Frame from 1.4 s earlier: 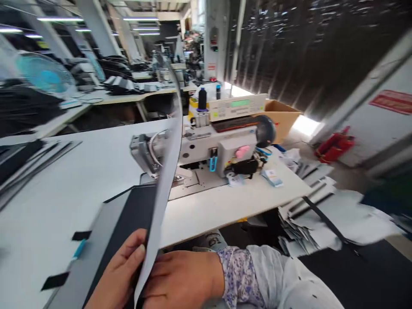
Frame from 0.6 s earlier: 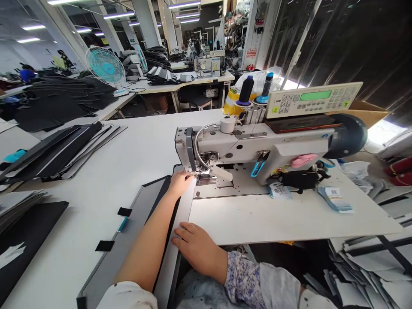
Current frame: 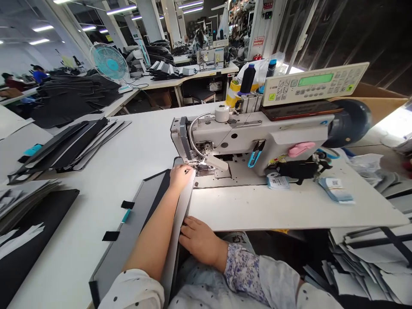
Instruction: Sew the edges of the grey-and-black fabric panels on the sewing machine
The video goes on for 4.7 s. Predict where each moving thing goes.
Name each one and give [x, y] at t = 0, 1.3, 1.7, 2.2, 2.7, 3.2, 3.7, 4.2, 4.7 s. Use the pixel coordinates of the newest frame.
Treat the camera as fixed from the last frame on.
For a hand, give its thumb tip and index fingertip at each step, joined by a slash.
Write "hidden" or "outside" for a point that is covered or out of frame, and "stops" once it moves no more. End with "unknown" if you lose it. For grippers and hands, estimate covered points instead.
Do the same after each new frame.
long light-grey fabric strip: [177, 232] [182, 231] [182, 232] [181, 224] [186, 205] [189, 178] [189, 174] [189, 153] [188, 147]
grey-and-black panel with tabs: [140, 232] [149, 225] [153, 220] [156, 209] [159, 194] [164, 179] [167, 169] [169, 155] [169, 150]
left hand: [190, 170]/[191, 171] [189, 168]/[190, 169] [189, 180]/[195, 175] [193, 185]/[195, 177] [190, 187]/[195, 179] [189, 187]/[195, 180] [187, 196]/[194, 189] [190, 181]/[194, 179] [184, 175]/[189, 171]
right hand: [180, 243]/[181, 242] [193, 239]/[189, 236] [194, 228]/[193, 229] [194, 209]/[193, 212] [197, 204]/[191, 204] [195, 228]/[189, 221] [196, 202]/[192, 201] [196, 186]/[192, 183] [208, 200]/[203, 195]

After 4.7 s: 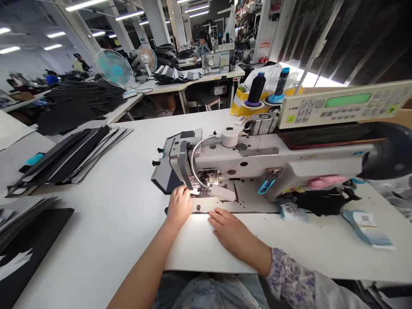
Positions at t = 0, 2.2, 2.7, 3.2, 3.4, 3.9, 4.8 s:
long light-grey fabric strip: [192, 154] [71, 150] stops
grey-and-black panel with tabs: [171, 160] [64, 149] stops
grey fabric panel with cut corners: hidden outside [156, 209] [168, 192] [168, 190] [168, 190] [173, 166]
left hand: [186, 196]/[193, 190] [8, 288]/[30, 266] [181, 215]/[186, 202] [182, 241]/[185, 240] [184, 238]/[186, 239] [180, 237]/[190, 232] [191, 197]/[194, 197]

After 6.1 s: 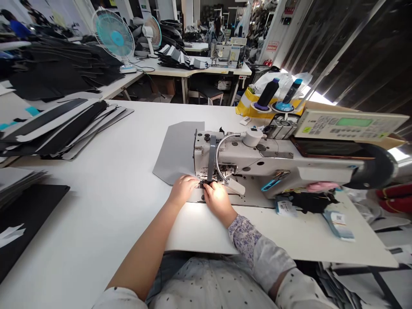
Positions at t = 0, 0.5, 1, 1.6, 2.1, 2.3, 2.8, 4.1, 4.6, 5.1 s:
grey fabric panel with cut corners: [181, 154] [166, 167] [142, 229] [144, 215] [155, 217] [156, 219] [151, 219] [155, 223] [146, 217] [147, 214]
black rectangular fabric piece: [29, 223] [29, 223] [29, 223] [29, 223] [29, 223] outside outside [165, 200] [150, 197] [149, 195]
left hand: [196, 184]/[201, 183] [180, 195]/[179, 196] [201, 197]/[206, 188] [198, 194]/[205, 187] [86, 207]/[71, 200] [24, 242]/outside [53, 229]/[61, 209] [96, 201]/[91, 202] [169, 198]/[170, 186] [197, 197]/[200, 185]
right hand: [206, 189]/[204, 184] [205, 190]/[207, 191] [206, 197]/[205, 197] [206, 194]/[208, 201] [203, 198]/[209, 205] [203, 200]/[210, 206] [203, 199]/[209, 205] [175, 252]/[166, 244] [174, 254]/[170, 243] [208, 192]/[203, 188]

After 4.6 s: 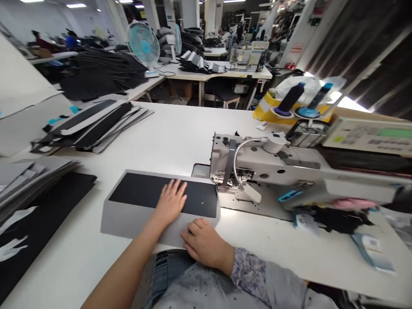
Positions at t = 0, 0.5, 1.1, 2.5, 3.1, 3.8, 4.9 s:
grey fabric panel with cut corners: [161, 211] [162, 208] [165, 189] [159, 227] [161, 220] [165, 194] [179, 238]
black rectangular fabric piece: [164, 193] [165, 191] [168, 175] [155, 212] [157, 205] [164, 181] [166, 226]
left hand: [183, 196]/[184, 184] [209, 198]/[213, 187] [208, 189]/[214, 188] [210, 194]/[216, 187] [210, 201]/[218, 195] [205, 182]/[213, 185] [209, 198]/[214, 192]
right hand: [184, 250]/[181, 239] [221, 194]/[216, 190] [220, 195]/[216, 194] [218, 193]/[217, 191] [216, 204]/[214, 200] [249, 185]/[247, 181] [256, 185]/[255, 179]

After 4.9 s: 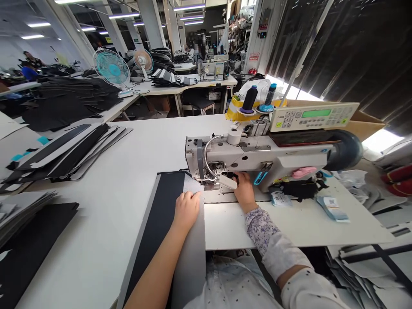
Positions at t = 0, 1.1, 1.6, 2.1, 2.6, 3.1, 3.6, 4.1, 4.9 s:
grey fabric panel with cut corners: [173, 245] [177, 221] [176, 221] [174, 209] [179, 205] [179, 207] [179, 205] [177, 204] [179, 193]
black rectangular fabric piece: [158, 236] [162, 215] [162, 215] [162, 204] [167, 196] [167, 198] [166, 199] [165, 199] [168, 188]
small black fabric tab: [236, 178] [202, 188] [205, 185] [205, 186] hidden hidden hidden hidden hidden
small white printed label: hidden hidden hidden hidden [278, 194] [281, 201] [200, 188] [199, 187] hidden
left hand: [196, 200]/[200, 193] [197, 195]/[200, 190] [198, 193]/[202, 188] [196, 186]/[198, 186] [200, 199]/[200, 191] [205, 200]/[207, 194] [197, 185]/[194, 188] [198, 188]/[198, 189] [196, 189]/[198, 186]
right hand: [236, 178]/[234, 172] [207, 188]/[202, 186] [210, 187]/[205, 185] [210, 183]/[207, 183] [277, 199]/[275, 196] [274, 198]/[272, 200] [204, 196]/[201, 193] [203, 198]/[198, 192] [232, 182]/[230, 179]

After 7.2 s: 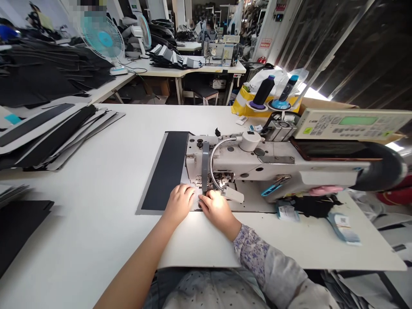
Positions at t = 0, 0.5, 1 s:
grey fabric panel with cut corners: [179, 173] [180, 171] [157, 204]
black rectangular fabric piece: [167, 169] [169, 166] [148, 212]
left hand: [193, 194]/[195, 192] [193, 189]/[195, 188] [194, 204]/[205, 198]
right hand: [202, 202]/[199, 197] [202, 199]/[201, 191] [201, 209]/[204, 215]

